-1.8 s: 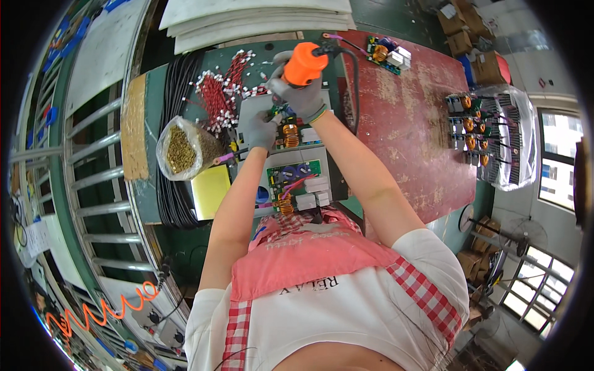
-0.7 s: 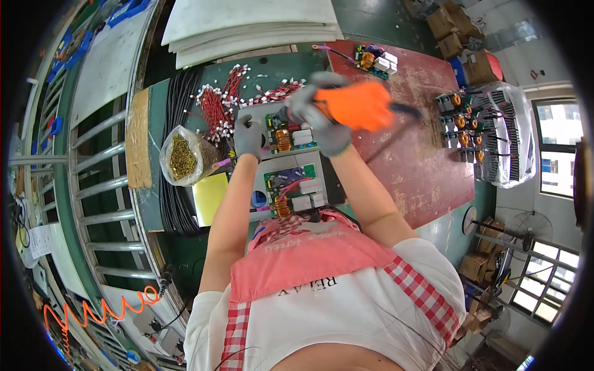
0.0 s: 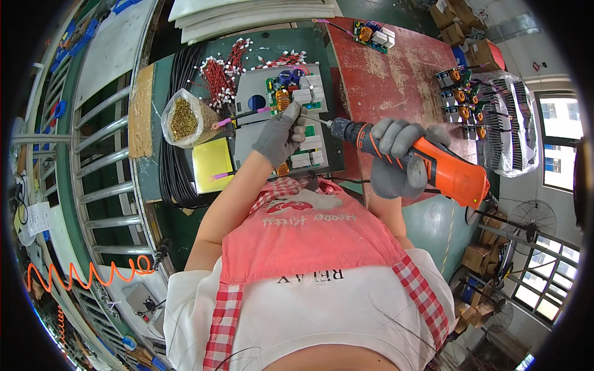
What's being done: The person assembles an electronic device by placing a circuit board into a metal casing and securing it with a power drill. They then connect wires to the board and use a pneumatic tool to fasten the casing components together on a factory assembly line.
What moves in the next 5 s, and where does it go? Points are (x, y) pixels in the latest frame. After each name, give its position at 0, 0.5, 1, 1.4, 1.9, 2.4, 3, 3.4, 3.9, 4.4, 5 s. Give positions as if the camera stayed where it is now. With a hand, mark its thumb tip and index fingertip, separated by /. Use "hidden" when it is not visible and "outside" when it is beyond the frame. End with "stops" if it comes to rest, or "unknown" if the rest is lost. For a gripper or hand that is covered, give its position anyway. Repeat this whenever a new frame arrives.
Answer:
orange electric screwdriver: (418, 158) (409, 161) (406, 158) (404, 145) (382, 98) (377, 86) (349, 68) (349, 70) (376, 90) (355, 120) (340, 113)
left hand: (292, 107)/(304, 111) (287, 113)/(295, 118) (289, 113)/(294, 122) (295, 114)/(305, 124) (264, 120)/(271, 123) (276, 117)/(266, 114) (274, 114)/(267, 113) (275, 115)/(267, 112) (252, 127)/(256, 120) (259, 126)/(269, 128) (253, 125)/(262, 136)
right hand: (410, 162)/(439, 131) (405, 166)/(426, 127) (399, 163)/(420, 127) (396, 148)/(413, 116) (364, 88)/(377, 77) (357, 81)/(366, 68) (329, 74)/(333, 61) (327, 78)/(332, 66) (351, 89)/(355, 67) (343, 131)/(343, 88) (331, 123)/(326, 81)

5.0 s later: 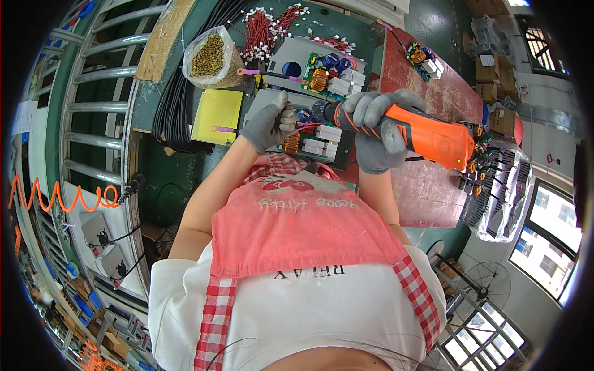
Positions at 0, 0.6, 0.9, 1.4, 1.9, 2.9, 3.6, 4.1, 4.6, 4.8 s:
orange electric screwdriver: (401, 128) (369, 80) (362, 72) (344, 56) (383, 84) (442, 109) (425, 74) (410, 50) (452, 152) (424, 200)
left hand: (281, 92)/(287, 107) (281, 103)/(286, 106) (268, 108)/(274, 103) (271, 101)/(276, 103) (268, 107)/(276, 102) (316, 96)/(327, 100) (267, 90)/(273, 87) (267, 90)/(272, 87) (280, 95)/(290, 91) (288, 106)/(298, 112)
right hand: (388, 133)/(402, 92) (341, 73)/(356, 54) (334, 67)/(348, 49) (316, 62)/(321, 49) (358, 74)/(368, 49) (433, 98)/(452, 84) (408, 61)/(421, 57) (390, 43)/(396, 37) (450, 146)/(472, 131) (423, 209)/(462, 186)

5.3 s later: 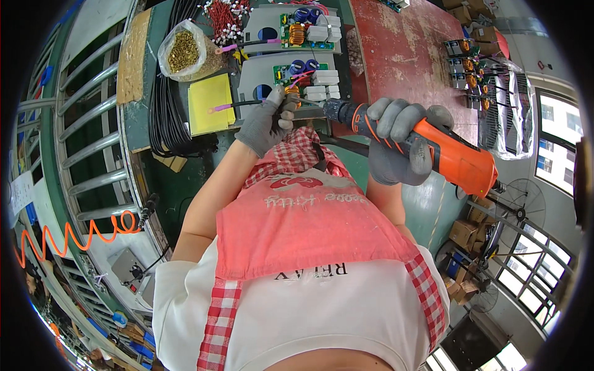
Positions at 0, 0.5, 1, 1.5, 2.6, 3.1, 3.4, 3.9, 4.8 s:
orange electric screwdriver: (420, 140) (408, 122) (359, 38) (328, 27) (401, 87) (407, 151) (421, 155) (447, 150) (403, 97)
left hand: (278, 87)/(288, 95) (273, 89)/(284, 96) (283, 83)/(280, 89) (286, 82)/(271, 83) (267, 89)/(276, 87) (295, 111)/(303, 114) (305, 111)/(312, 116) (326, 110)/(333, 116) (317, 105)/(319, 104)
right hand: (414, 148)/(444, 109) (406, 133)/(431, 86) (335, 37)/(342, 11) (299, 32)/(303, 11) (400, 90)/(408, 51) (406, 158)/(426, 120) (418, 162)/(434, 129) (443, 152)/(454, 124) (380, 91)/(390, 74)

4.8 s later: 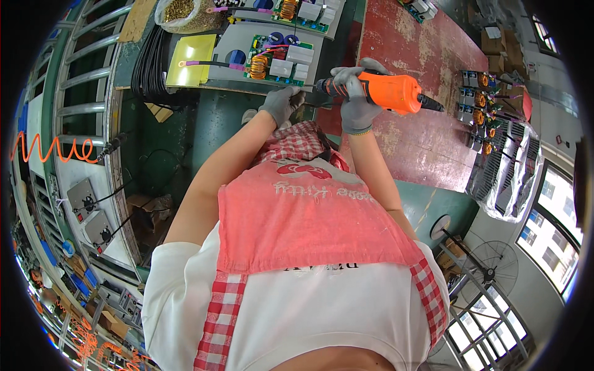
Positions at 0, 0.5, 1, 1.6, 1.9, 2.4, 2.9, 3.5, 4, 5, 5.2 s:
orange electric screwdriver: (376, 90) (368, 81) (364, 77) (372, 82) (364, 79) (340, 63) (375, 107) (294, 132) (300, 120) (284, 56) (254, 81)
left hand: (294, 87)/(297, 86) (294, 84)/(294, 86) (297, 83)/(295, 85) (299, 83)/(297, 85) (299, 84)/(297, 86) (300, 83)/(298, 87) (272, 89)/(281, 91) (249, 86)/(254, 96) (243, 84)/(251, 90) (243, 71)/(249, 73) (245, 76)/(249, 77)
right hand: (348, 77)/(366, 61) (340, 71)/(357, 55) (335, 67)/(352, 50) (343, 69)/(361, 53) (329, 71)/(342, 53) (309, 66)/(315, 52) (351, 91)/(372, 68) (283, 127)/(319, 86) (291, 114)/(322, 78) (249, 54)/(263, 30) (227, 76)/(226, 55)

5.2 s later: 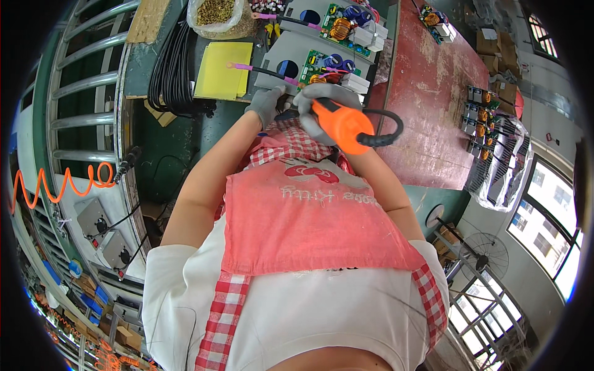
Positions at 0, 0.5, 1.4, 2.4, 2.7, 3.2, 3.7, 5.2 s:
orange electric screwdriver: (338, 121) (345, 76) (446, 179) (465, 143) (464, 127) (441, 97) (431, 81) (420, 141)
left hand: (284, 90)/(288, 91) (283, 87)/(287, 88) (329, 96)/(335, 103) (350, 74)/(357, 83) (355, 81)/(361, 95) (298, 57)/(295, 63) (307, 64)/(290, 64) (261, 75)/(268, 79)
right hand: (304, 108)/(309, 89) (317, 76)/(322, 63) (438, 180)/(468, 159) (455, 149)/(478, 132) (450, 124)/(468, 110) (418, 83)/(434, 76) (396, 71)/(409, 60) (262, 75)/(270, 69)

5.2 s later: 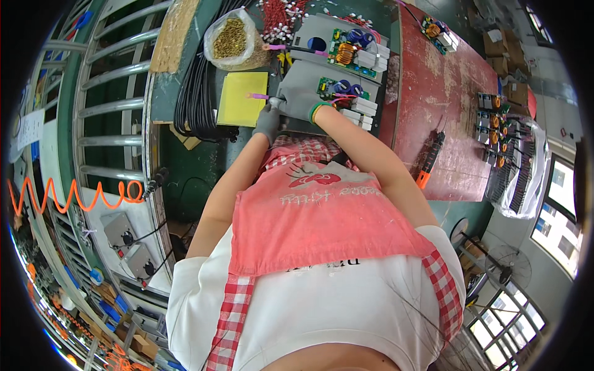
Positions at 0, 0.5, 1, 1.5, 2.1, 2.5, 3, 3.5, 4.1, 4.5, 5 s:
black cable with pink ring terminal: (278, 99) (286, 97) (285, 102) (294, 101) stops
black cable with pink ring terminal: (300, 49) (300, 49) (300, 49) (301, 44) (308, 45) (312, 46) stops
red wire with white connectors: hidden hidden hidden hidden hidden hidden hidden (249, 10) (259, 15) (306, 2) (294, 86)
small bunch of short red wires with white connectors: hidden hidden hidden hidden hidden hidden (325, 27) (329, 19) outside outside (338, 17)
left hand: (276, 103)/(283, 106) (278, 100)/(286, 105) (278, 100)/(285, 107) (275, 104)/(281, 109) (269, 90)/(262, 86) (276, 20)/(264, 17) (264, 26)/(253, 26) (253, 17)/(245, 20) (265, 27)/(264, 24) (313, 3)/(312, 6) (270, 78)/(272, 77)
right hand: (276, 104)/(283, 98) (282, 94)/(291, 103) (273, 71)/(290, 70) (295, 43)/(304, 49) (289, 34)/(297, 36) (348, 19)/(348, 18) (332, 29)/(326, 24) (332, 22)/(329, 18) outside outside (351, 38)/(344, 17)

